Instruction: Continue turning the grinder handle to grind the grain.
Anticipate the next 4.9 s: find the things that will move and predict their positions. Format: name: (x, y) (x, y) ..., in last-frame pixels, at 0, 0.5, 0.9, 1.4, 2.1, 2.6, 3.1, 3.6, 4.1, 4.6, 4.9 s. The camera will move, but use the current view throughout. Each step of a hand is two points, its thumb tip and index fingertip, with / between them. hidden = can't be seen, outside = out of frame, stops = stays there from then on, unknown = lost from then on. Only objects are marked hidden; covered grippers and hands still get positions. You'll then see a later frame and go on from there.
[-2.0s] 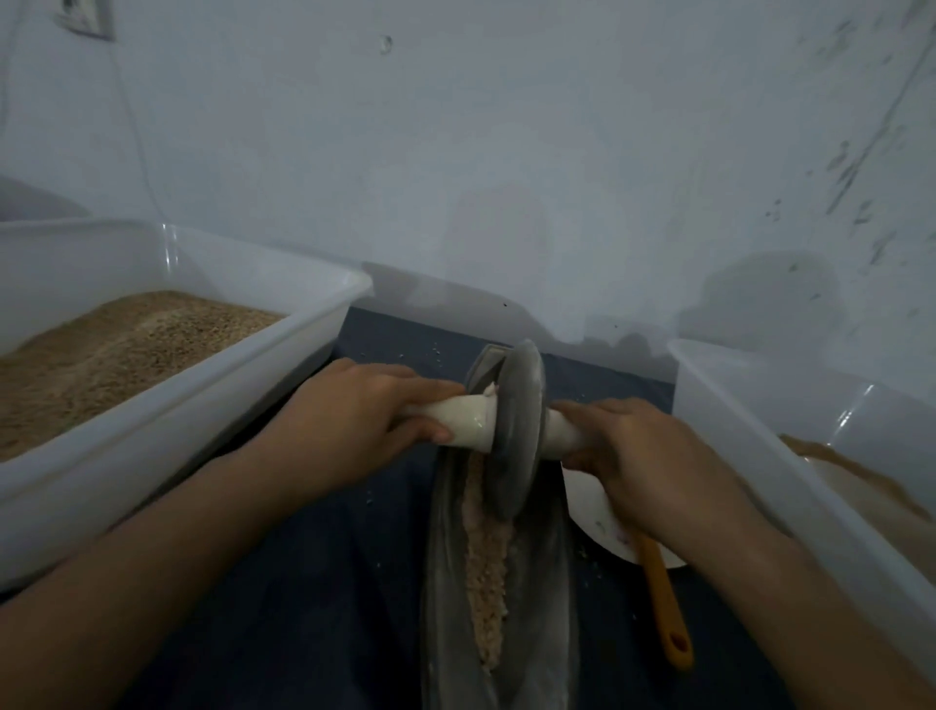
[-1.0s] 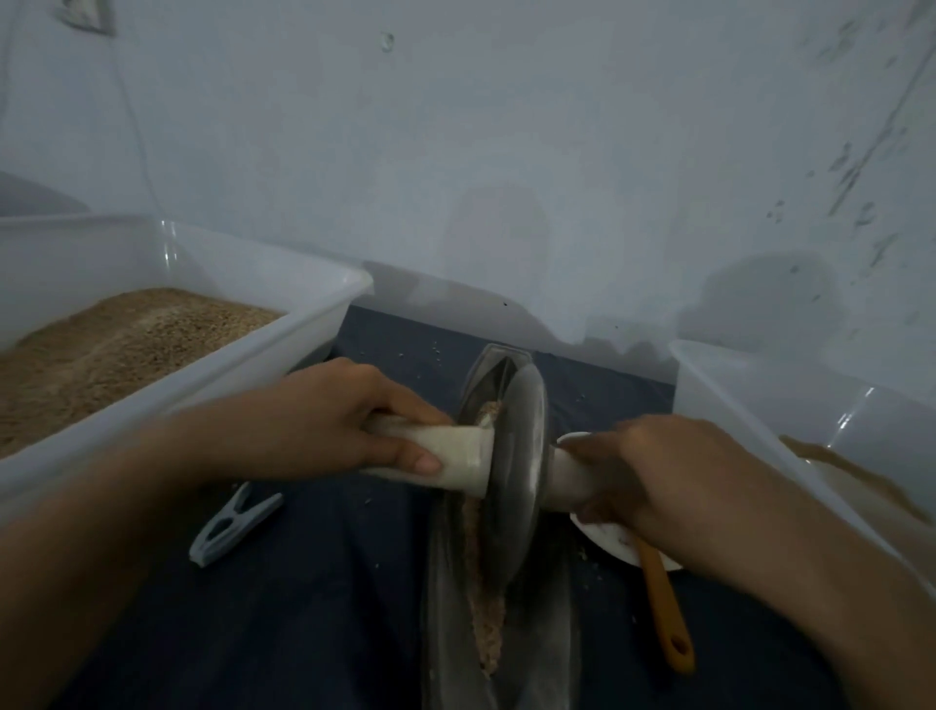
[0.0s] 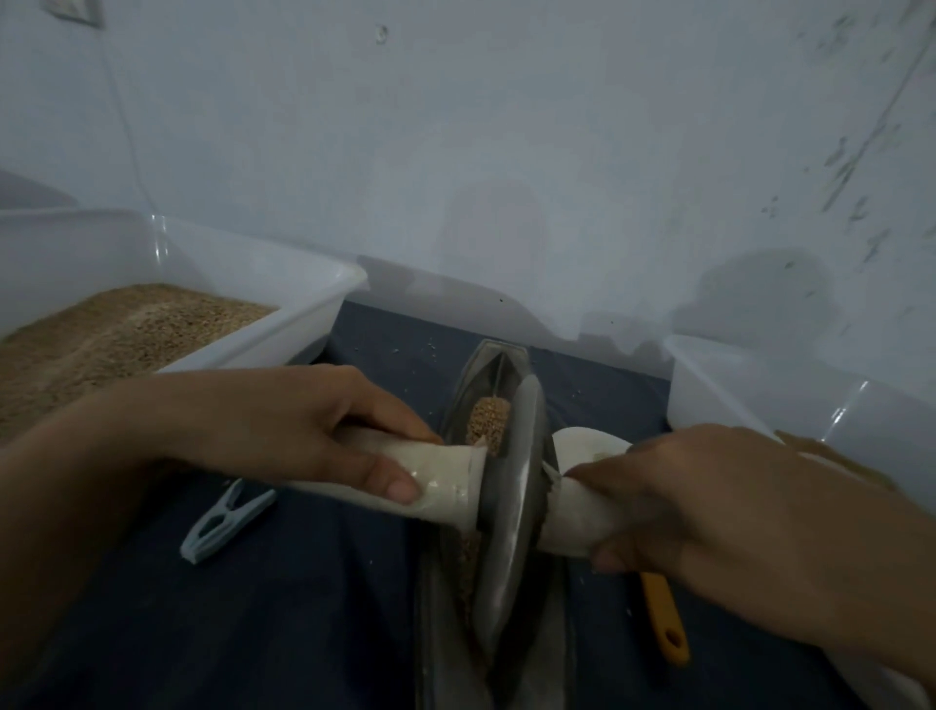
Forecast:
metal grinding wheel with white handles: (512, 501) (508, 430) (507, 479) (508, 459) (506, 435) (505, 450) (506, 490) (511, 422) (509, 495) (506, 450) (499, 500)
left hand: (425, 496)/(467, 468) (443, 437)/(472, 387) (434, 480)/(473, 455) (437, 469)/(477, 427) (439, 439)/(472, 389) (441, 449)/(483, 407) (419, 489)/(475, 449) (445, 421)/(467, 368) (424, 495)/(472, 469) (434, 456)/(470, 412) (417, 522)/(453, 484)
right hand: (557, 529)/(526, 467) (551, 440)/(522, 397) (553, 501)/(523, 451) (558, 481)/(556, 491) (547, 442)/(522, 402) (547, 459)/(513, 427) (556, 526)/(553, 505) (557, 429)/(529, 374) (557, 529)/(529, 470) (552, 466)/(541, 461) (556, 517)/(527, 490)

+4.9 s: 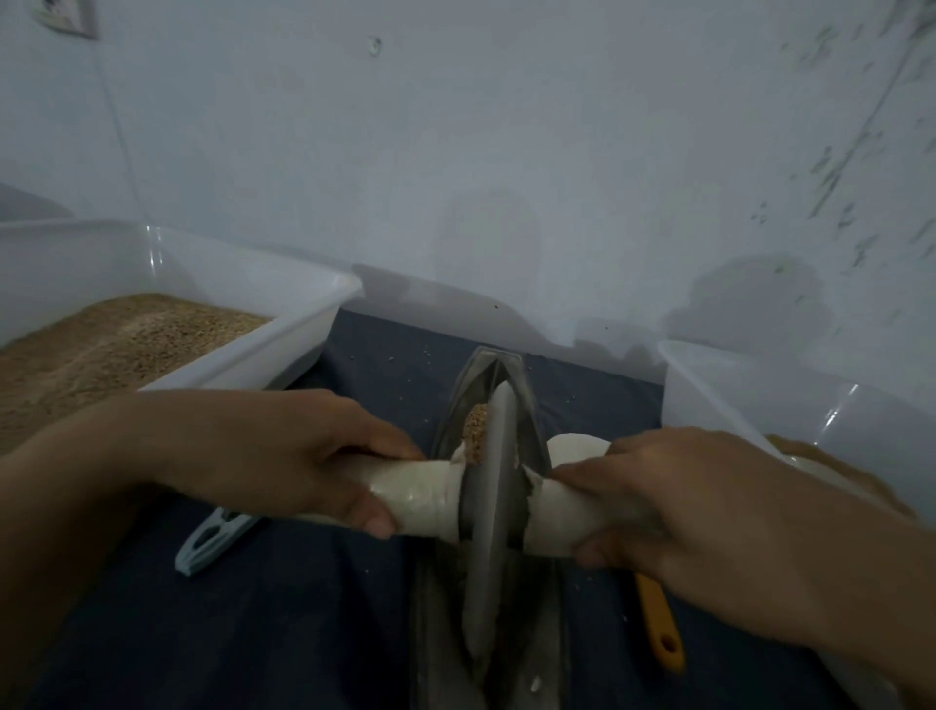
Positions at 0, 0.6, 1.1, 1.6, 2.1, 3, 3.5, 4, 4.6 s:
metal grinding wheel with white handles: (493, 508) (502, 482) (506, 429) (504, 508) (501, 453) (500, 486) (507, 429) (509, 508) (500, 491)
left hand: (411, 531)/(447, 492) (424, 489)/(479, 434) (446, 426)/(478, 362) (420, 507)/(483, 461) (438, 458)/(481, 396) (424, 488)/(480, 438) (446, 422)/(477, 362) (424, 501)/(494, 447) (422, 501)/(478, 446)
right hand: (549, 524)/(520, 497) (554, 505)/(531, 484) (542, 434)/(523, 378) (554, 537)/(519, 482) (547, 469)/(523, 455) (554, 514)/(556, 517) (560, 441)/(524, 380) (560, 541)/(527, 487) (559, 508)/(534, 489)

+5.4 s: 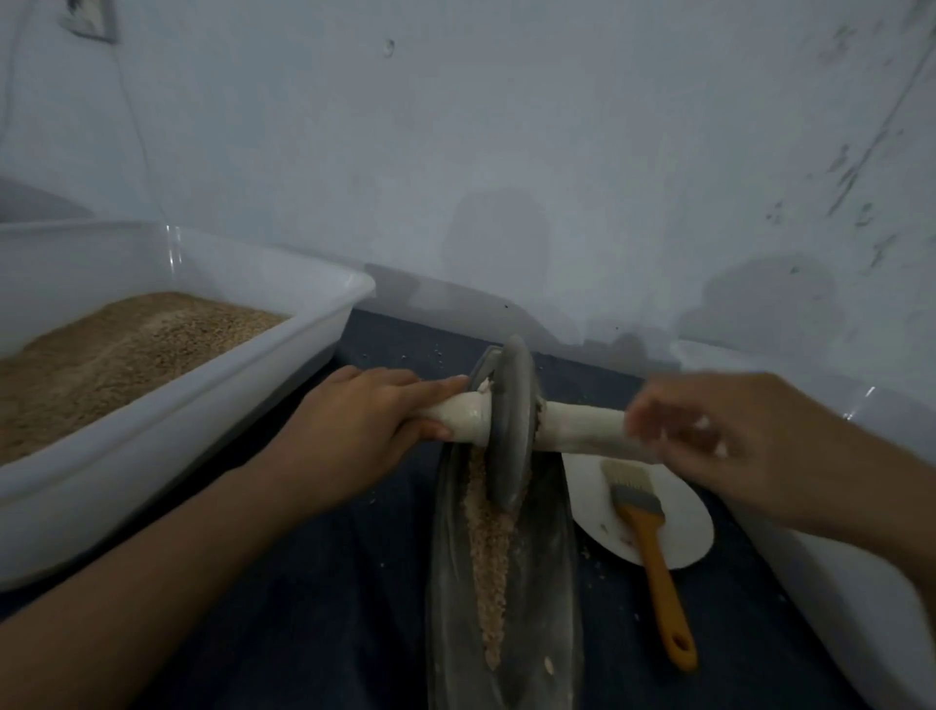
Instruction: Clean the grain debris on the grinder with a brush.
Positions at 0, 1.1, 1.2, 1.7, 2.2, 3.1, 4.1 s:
metal grinding wheel with white handles: (512, 423) (511, 423) (511, 421) (512, 422) (512, 432) (507, 481) (505, 482)
orange-handled brush: (652, 562) (765, 353) (666, 362) (573, 424) (693, 308) (544, 365) (546, 359)
left hand: (456, 417)/(479, 357) (453, 417)/(474, 354) (455, 417)/(477, 352) (452, 421)/(476, 357) (451, 437)/(471, 359) (425, 504)/(462, 440) (423, 493)/(453, 433)
right hand: (637, 441)/(622, 444) (752, 284)/(696, 379) (661, 290)/(638, 394) (555, 369)/(556, 433) (710, 232)/(679, 312) (529, 366)/(517, 387) (518, 372)/(512, 397)

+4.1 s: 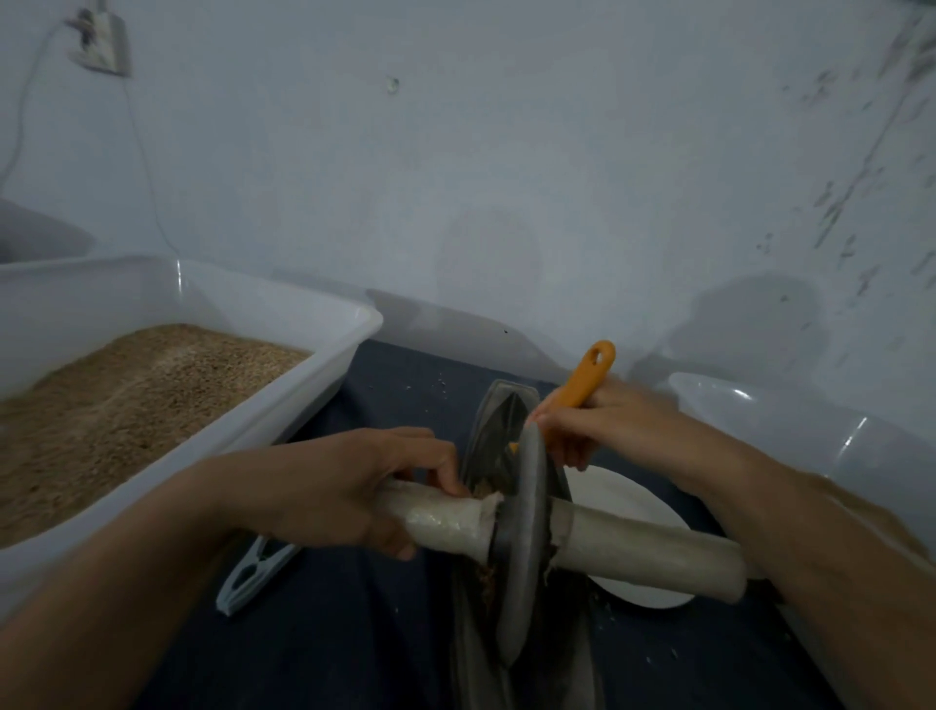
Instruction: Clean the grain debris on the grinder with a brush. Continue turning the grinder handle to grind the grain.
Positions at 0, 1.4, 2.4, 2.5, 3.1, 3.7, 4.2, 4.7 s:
metal grinding wheel with white handles: (524, 533) (520, 480) (522, 475) (532, 504) (529, 482) (522, 461) (524, 502) (529, 517)
orange-handled brush: (559, 407) (708, 626) (665, 619) stops
left hand: (442, 543)/(473, 485) (448, 485)/(485, 443) (450, 470)/(470, 429) (449, 502)/(475, 473) (457, 487)/(483, 442) (450, 459)/(463, 414) (446, 489)/(451, 489) (445, 514)/(465, 492)
right hand: (529, 415)/(523, 438) outside/(618, 593) (581, 488)/(574, 443) (589, 528)/(584, 493) (579, 499)/(578, 456) (586, 478)/(582, 426) (588, 510)/(570, 465) (586, 536)/(584, 504)

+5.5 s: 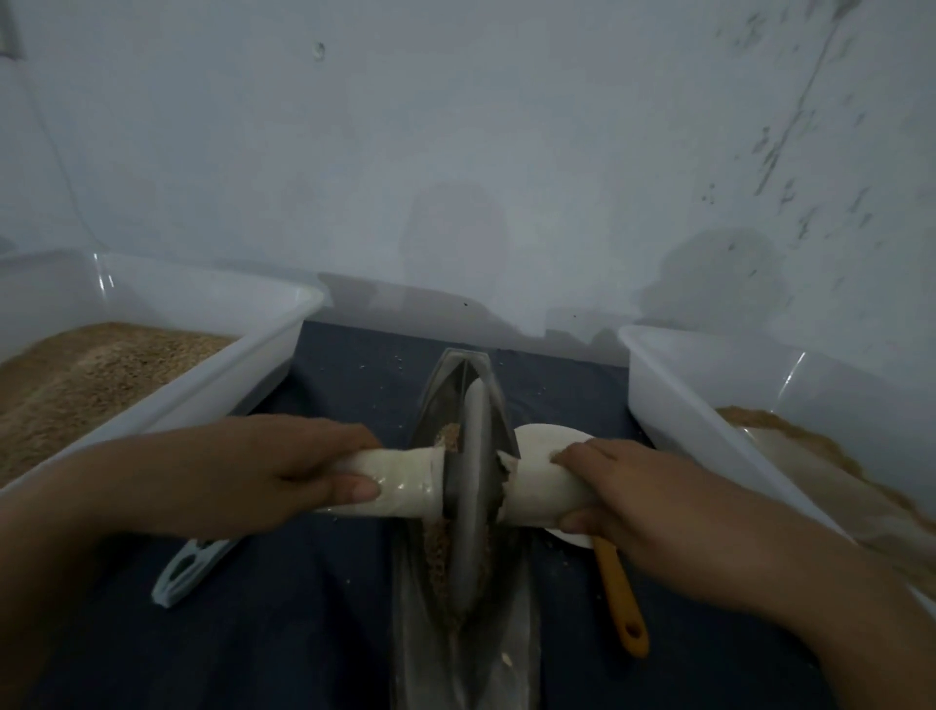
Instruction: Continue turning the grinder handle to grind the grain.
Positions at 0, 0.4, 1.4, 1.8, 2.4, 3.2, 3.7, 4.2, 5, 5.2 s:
metal grinding wheel with white handles: (472, 486) (471, 429) (470, 487) (465, 424) (467, 448) (469, 425) (471, 484) (472, 461) (475, 482) (477, 473)
left hand: (368, 489)/(397, 475) (411, 432)/(396, 404) (380, 489)/(369, 490) (403, 444)/(401, 399) (398, 461)/(385, 436) (414, 451)/(399, 396) (383, 494)/(381, 485) (396, 485)/(400, 448) (389, 495)/(387, 477) (396, 487)/(397, 463)
right hand: (543, 491)/(536, 467) (528, 442)/(518, 395) (536, 507)/(536, 484) (527, 430)/(513, 382) (528, 452)/(515, 423) (537, 438)/(523, 400) (536, 501)/(542, 484) (532, 484)/(529, 456) (541, 506)/(539, 477) (539, 490)/(532, 467)

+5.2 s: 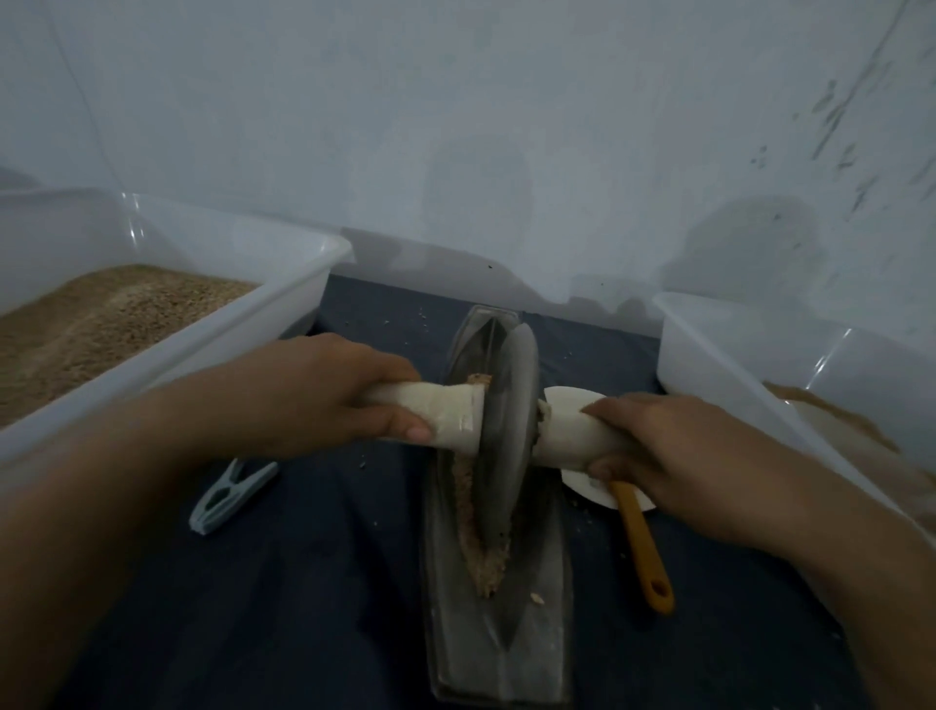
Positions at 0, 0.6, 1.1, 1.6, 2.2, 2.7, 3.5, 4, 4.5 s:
metal grinding wheel with white handles: (509, 426) (508, 443) (500, 395) (499, 399) (506, 432) (506, 426) (510, 440) (499, 391) (502, 408)
left hand: (431, 431)/(428, 412) (432, 443)/(421, 437) (437, 407)/(439, 365) (438, 405)/(436, 367) (432, 436)/(430, 424) (435, 440)/(442, 408) (420, 451)/(445, 424) (437, 405)/(449, 336) (434, 418)/(454, 368)
right hand: (571, 447)/(563, 424) (579, 484)/(586, 464) (559, 413)/(546, 367) (563, 411)/(550, 369) (574, 457)/(562, 431) (573, 457)/(567, 430) (585, 480)/(584, 460) (562, 408)/(550, 356) (574, 423)/(556, 385)

